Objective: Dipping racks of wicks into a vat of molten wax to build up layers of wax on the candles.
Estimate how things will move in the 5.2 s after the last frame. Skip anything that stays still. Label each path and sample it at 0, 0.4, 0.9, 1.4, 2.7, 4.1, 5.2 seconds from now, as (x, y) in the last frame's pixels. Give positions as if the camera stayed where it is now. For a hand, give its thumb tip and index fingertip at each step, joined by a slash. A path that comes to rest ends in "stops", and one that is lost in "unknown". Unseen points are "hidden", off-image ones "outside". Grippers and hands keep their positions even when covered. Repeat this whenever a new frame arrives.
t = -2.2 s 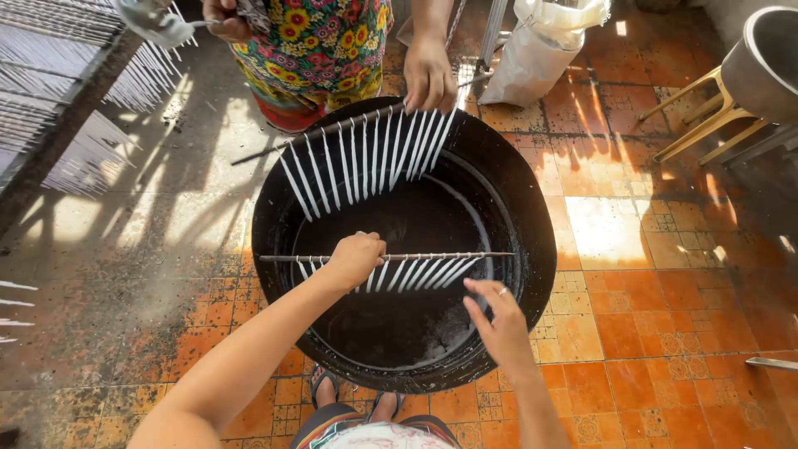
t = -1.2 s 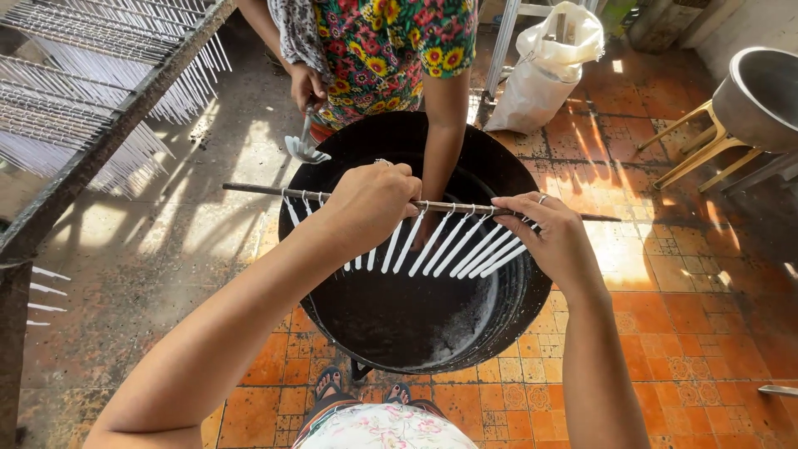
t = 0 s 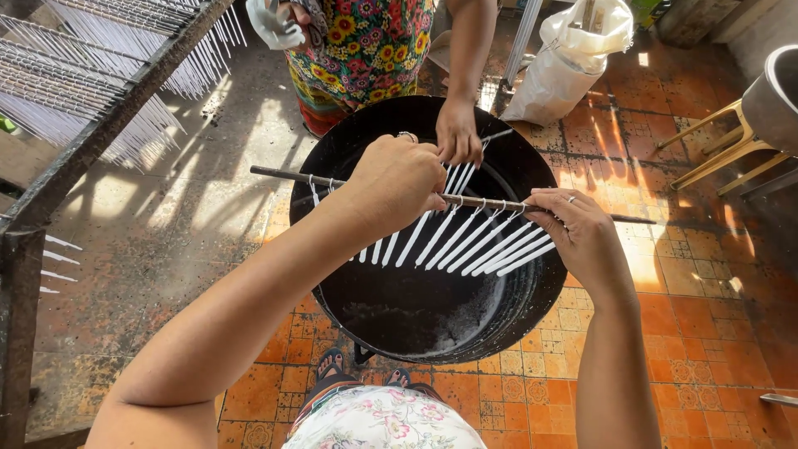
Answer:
wooden rod with hanging white candles: (446, 218) (450, 225) (435, 229) (419, 211) (410, 269) (451, 188) (464, 180)
left hand: (440, 204)/(437, 191) (439, 215)/(440, 210) (423, 222)/(422, 219) (412, 212)/(406, 216) (399, 273)/(398, 275) (440, 169)/(436, 161) (383, 324)/(376, 325)
right hand: (531, 210)/(524, 205) (525, 221)/(519, 214) (509, 248)/(510, 228) (453, 292)/(454, 280) (453, 306)/(454, 288) (493, 170)/(489, 159) (542, 160)/(535, 153)

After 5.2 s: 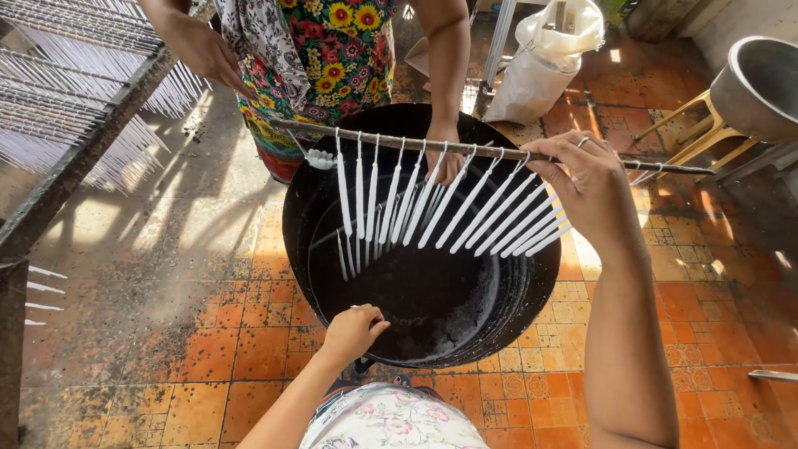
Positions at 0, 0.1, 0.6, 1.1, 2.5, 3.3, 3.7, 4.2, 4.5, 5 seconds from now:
wooden rod with hanging white candles: (459, 181) (455, 184) (458, 190) (458, 206) (452, 244) (461, 253) (454, 257) (443, 254) (438, 255) (417, 294)
left hand: (386, 327)/(378, 329) (386, 326)/(379, 329) (384, 328)/(378, 329) (423, 280)/(423, 279) (400, 227)/(401, 211) (457, 249)/(456, 237) (439, 256)/(438, 251) (426, 250)/(426, 244) (423, 254)/(422, 247) (405, 295)/(401, 295)
right hand: (531, 158)/(524, 151) (526, 160)/(520, 154) (521, 172)/(515, 165) (518, 194)/(515, 190) (499, 236)/(492, 231) (489, 247)/(484, 241) (478, 255)/(475, 242) (493, 254)/(490, 246) (488, 255)/(487, 243) (441, 336)/(444, 357)

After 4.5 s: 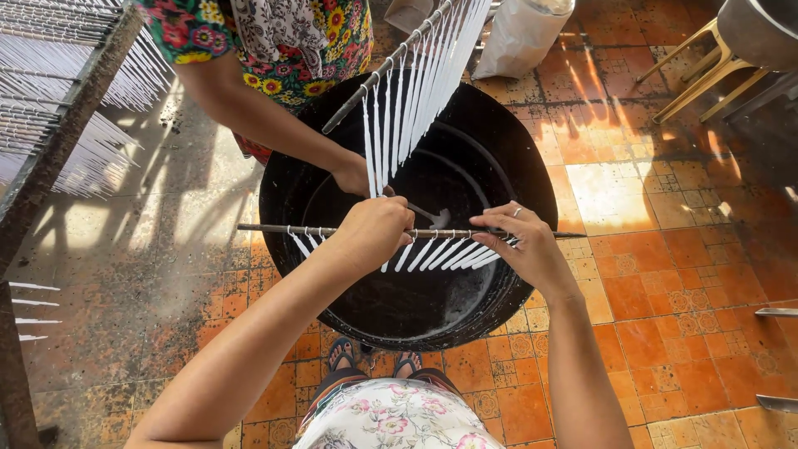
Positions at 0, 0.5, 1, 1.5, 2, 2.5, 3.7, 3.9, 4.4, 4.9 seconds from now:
wooden rod with hanging white candles: (421, 242) (408, 279) (399, 258) (385, 178) (378, 215) (382, 225) (426, 183) (440, 170) (444, 164) (437, 172)
left hand: (406, 241)/(404, 234) (396, 281)/(391, 281) (390, 261)/(384, 258) (376, 179)/(373, 180) (382, 223)/(378, 222) (384, 232)/(382, 233) (419, 165)/(405, 171) (433, 140)/(431, 146) (421, 125)/(432, 135) (447, 148)/(418, 154)
right hand: (475, 238)/(473, 225) (434, 323)/(439, 343) (416, 309)/(417, 311) (422, 296)/(422, 297) (426, 304)/(426, 305) (426, 291)/(425, 296) (425, 303)/(425, 306) stops

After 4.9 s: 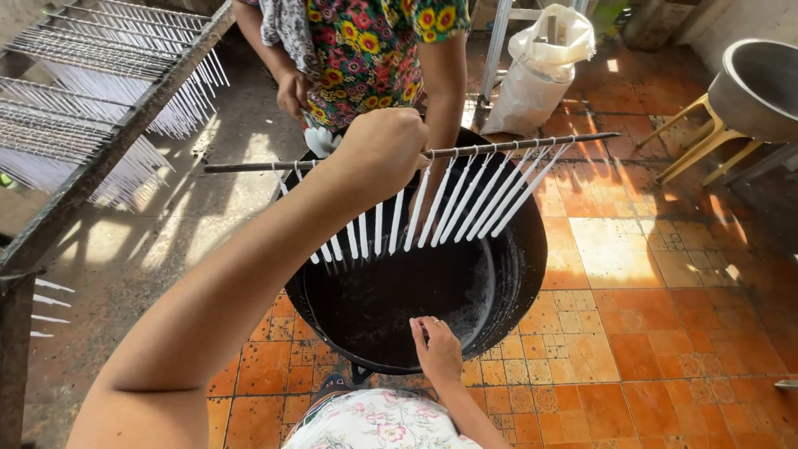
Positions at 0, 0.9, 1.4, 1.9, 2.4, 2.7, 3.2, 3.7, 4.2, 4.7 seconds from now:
wooden rod with hanging white candles: (421, 185) (416, 234) (402, 254) (394, 245) (391, 266) (397, 259) (405, 240) (423, 171) (433, 158) (440, 168)
left hand: (431, 164)/(405, 167) (414, 227)/(406, 229) (396, 245)/(389, 248) (389, 254)/(382, 254) (386, 275)/(385, 276) (390, 263)/(385, 265) (399, 236)/(396, 234) (427, 143)/(417, 146) (448, 121)/(430, 117) (423, 120)/(431, 132)

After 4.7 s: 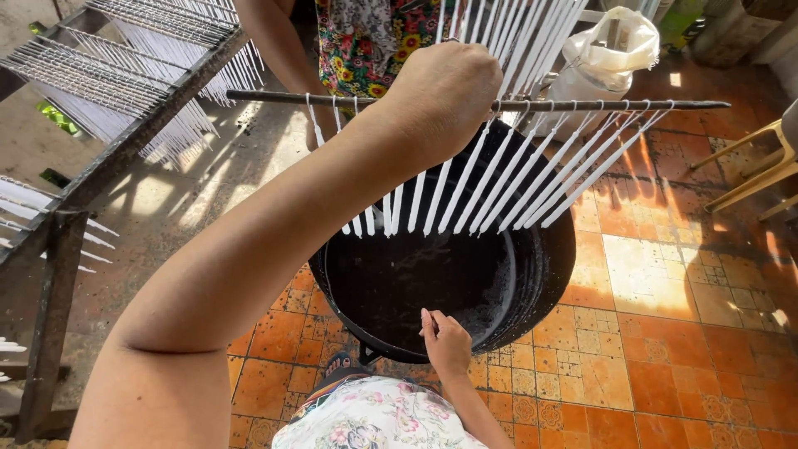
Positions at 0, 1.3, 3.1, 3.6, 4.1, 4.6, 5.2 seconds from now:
wooden rod with hanging white candles: (474, 152) (433, 167) outside outside outside outside outside
left hand: (464, 100)/(470, 114) (438, 133)/(423, 135) outside outside outside outside outside
right hand: (424, 314)/(422, 327) (426, 313)/(417, 332) (275, 314)/(283, 314) (231, 230)/(240, 231) (229, 219)/(239, 221) (239, 219)/(247, 221) (231, 222)/(240, 223)

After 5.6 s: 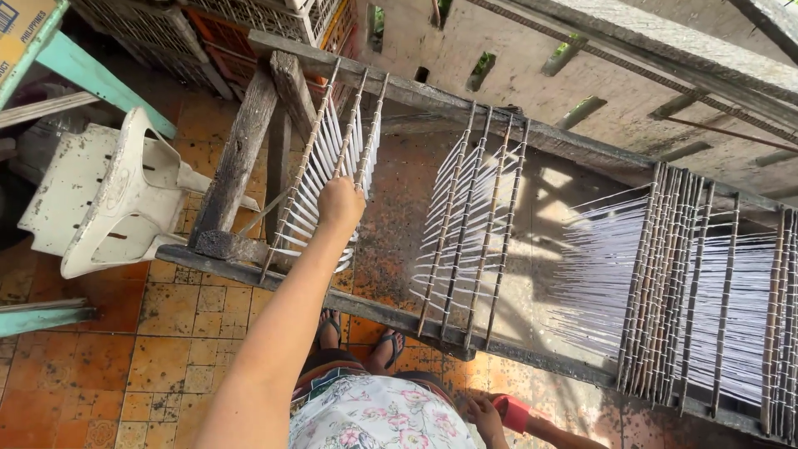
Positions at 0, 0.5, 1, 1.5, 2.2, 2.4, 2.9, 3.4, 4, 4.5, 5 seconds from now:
left hand: (360, 193)/(351, 193) (357, 199)/(346, 201) (375, 259)/(369, 264) (396, 312)/(393, 313) (384, 317)/(380, 318) (376, 320)/(375, 321) (374, 320)/(373, 323) (372, 321)/(371, 322) (379, 324)/(375, 328) stops
right hand: (471, 400)/(469, 402) (467, 401)/(468, 404) (451, 408)/(450, 404) (375, 361)/(372, 366) (352, 281)/(354, 268) (361, 254)/(356, 246) (367, 243)/(364, 227) (363, 244)/(345, 242) (379, 257)/(380, 252) (357, 240)/(346, 232) (365, 255)/(363, 239)

